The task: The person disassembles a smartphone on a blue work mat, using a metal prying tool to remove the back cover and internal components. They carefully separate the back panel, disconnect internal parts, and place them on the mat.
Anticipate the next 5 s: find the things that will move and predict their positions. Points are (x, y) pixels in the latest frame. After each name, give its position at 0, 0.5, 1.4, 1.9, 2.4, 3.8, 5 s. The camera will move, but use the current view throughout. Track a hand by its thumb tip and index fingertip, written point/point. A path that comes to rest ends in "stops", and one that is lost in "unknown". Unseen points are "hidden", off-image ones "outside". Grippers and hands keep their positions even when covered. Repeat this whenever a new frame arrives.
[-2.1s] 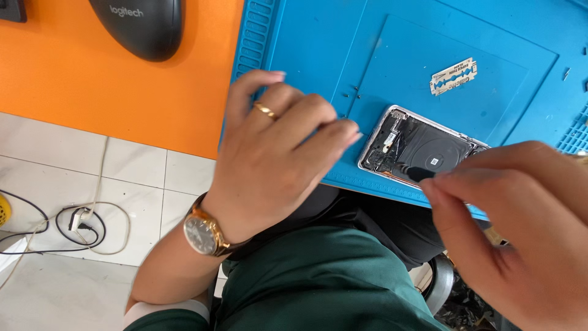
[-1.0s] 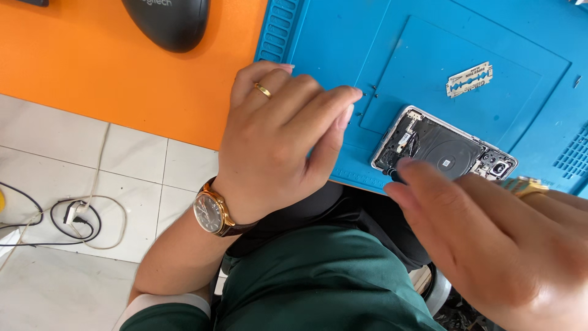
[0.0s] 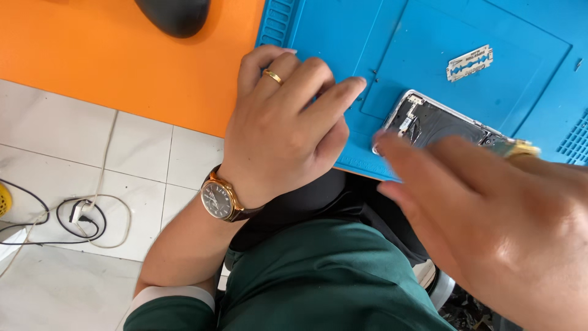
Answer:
black precision screwdriver: (414, 160) (402, 150) (468, 182) (404, 156) (413, 158) (493, 199) outside
left hand: (332, 96)/(357, 85) (329, 98)/(351, 84) (343, 115)/(367, 94) (379, 141)/(370, 124) (353, 77)/(349, 87) (342, 100)/(359, 86) (387, 110)/(396, 89)
right hand: (391, 211)/(386, 139) (424, 174)/(428, 151) (416, 188)/(400, 156) (429, 201)/(419, 160) (431, 181)/(438, 171) (421, 211)/(412, 168) outside

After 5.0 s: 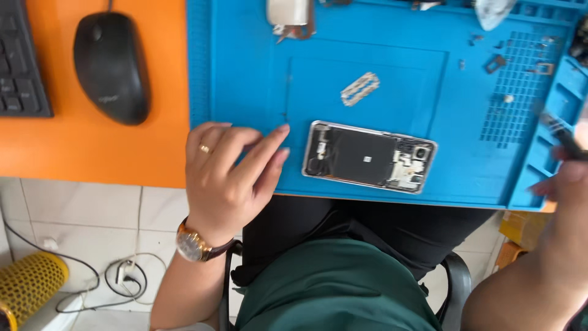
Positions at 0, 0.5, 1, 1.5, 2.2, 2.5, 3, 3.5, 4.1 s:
opened smartphone: (369, 157) (369, 157) (369, 159) (431, 149) (434, 142) (428, 137) (420, 134) (421, 135) (429, 134)
black precision screwdriver: (565, 138) outside outside outside hidden hidden hidden hidden hidden
metal tweezers: hidden hidden hidden hidden (473, 249) (442, 238) (429, 230) (422, 232) (473, 243)
left hand: (285, 147)/(287, 130) (370, 183)/(373, 132) (373, 190)/(403, 119) (438, 161)/(418, 135) (418, 139)/(450, 82) (385, 149)/(404, 136) (388, 201)/(387, 164) (387, 197)/(387, 164) (393, 166)/(393, 143)
right hand: (572, 160)/(567, 149) outside outside unknown

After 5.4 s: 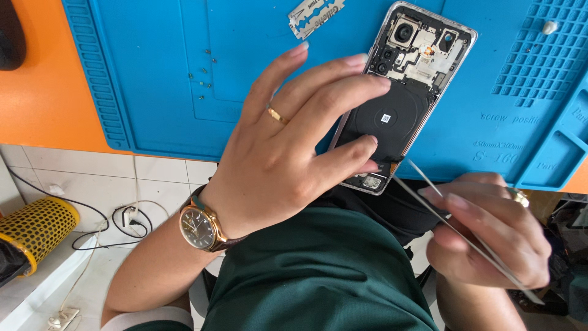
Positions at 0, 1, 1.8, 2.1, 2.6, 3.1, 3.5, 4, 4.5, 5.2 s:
opened smartphone: (401, 99) (386, 103) (389, 98) (391, 97) (394, 96) (396, 94) (397, 94) (389, 94) (394, 98) (394, 98)
metal tweezers: (469, 234) (425, 220) (455, 257) (394, 259) (379, 247) (356, 219) (355, 209) (375, 220) (482, 263) (484, 246)
black phone speaker module: (364, 179) (364, 179) (364, 179) (364, 179) (364, 179) (364, 179) (364, 179) (339, 166) (305, 148) (149, 65)
left hand: (373, 134)/(379, 92) (382, 151)/(348, 148) (377, 147)/(340, 146) (374, 140)/(373, 107) (374, 135)/(374, 47) (371, 134)/(382, 127) (371, 139)/(384, 118) (366, 178)/(382, 126) (290, 160)/(288, 140) (139, 32)/(98, 5)
right hand: (451, 237)/(459, 211) (370, 190)/(391, 183) (460, 290)/(437, 231) (366, 234)/(375, 218) (351, 218)/(357, 205) (354, 217)/(344, 213) (353, 202)/(340, 210) (367, 211)/(362, 218) (475, 247)/(500, 252) (460, 228)/(486, 205)

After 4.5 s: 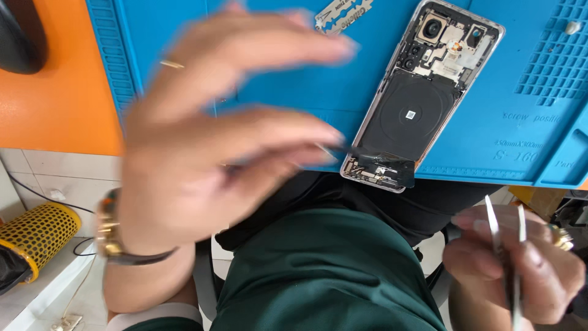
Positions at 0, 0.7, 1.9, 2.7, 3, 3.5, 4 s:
metal tweezers: (510, 262) (509, 244) (397, 256) (405, 237) (388, 253) (413, 244) (416, 278)
black phone speaker module: (333, 150) (173, 69) (180, 67) stops
left hand: (329, 162)/(326, 142) (166, 36)/(127, 10) (359, 159)/(370, 131) (358, 153)/(372, 131) (355, 151)/(371, 131) (361, 179)/(369, 131) (353, 158)/(372, 139)
right hand: (501, 246)/(530, 251) (484, 227)/(510, 204) (378, 256)/(355, 174) (391, 238)/(359, 172) (373, 260)/(359, 177) (390, 257)/(353, 219) (385, 252)/(359, 233)

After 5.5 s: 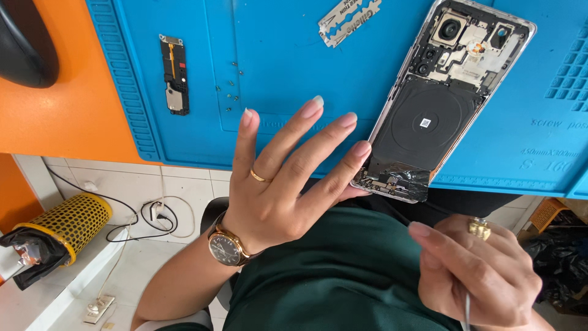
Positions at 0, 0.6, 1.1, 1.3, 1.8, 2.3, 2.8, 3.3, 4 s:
opened smartphone: (440, 101) (452, 111) (438, 132) (431, 131) (456, 150) (435, 137) (429, 142) (434, 136) (426, 166)
metal tweezers: (466, 308) (520, 212) (484, 238) outside outside outside outside outside hidden
left hand: (372, 192)/(371, 144) (390, 223)/(381, 165) (424, 236)/(442, 199) (391, 208)/(407, 193) (367, 168)/(376, 153) (350, 163)/(366, 166) (349, 173)/(355, 179) (414, 188)/(410, 136) (409, 179)/(411, 180)
right hand: (429, 239)/(423, 221) (460, 222)/(472, 150) (410, 241)/(423, 198) outside (583, 176)/outside (543, 146)/(554, 158) (543, 161)/(554, 177) (549, 156)/(559, 171) (416, 71)/(385, 32)

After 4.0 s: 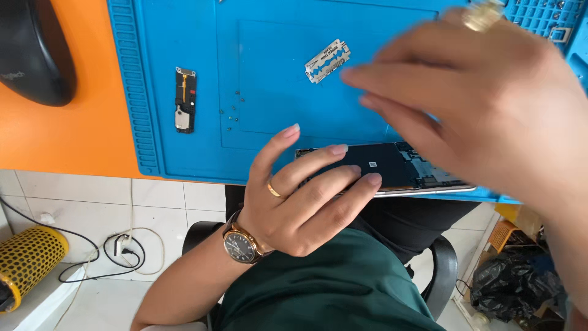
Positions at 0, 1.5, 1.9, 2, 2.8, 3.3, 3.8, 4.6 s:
opened smartphone: (386, 170) (376, 138) (374, 139) (374, 139) (373, 160) (376, 160) (394, 168) (425, 184)
double-edge razor blade: (328, 61) (430, 138) (431, 141) (432, 142) hidden hidden (404, 193) (506, 206)
left hand: (375, 181)/(376, 180) (364, 136)/(366, 125) (364, 137)/(366, 126) (365, 137)/(365, 126) (366, 175)/(355, 176) (370, 177)/(355, 177) (385, 173)/(386, 164) (420, 200)/(419, 172)
right hand: (375, 104)/(353, 76) (459, 152)/(440, 121) (458, 154)/(439, 125) (457, 156)/(438, 127) unknown

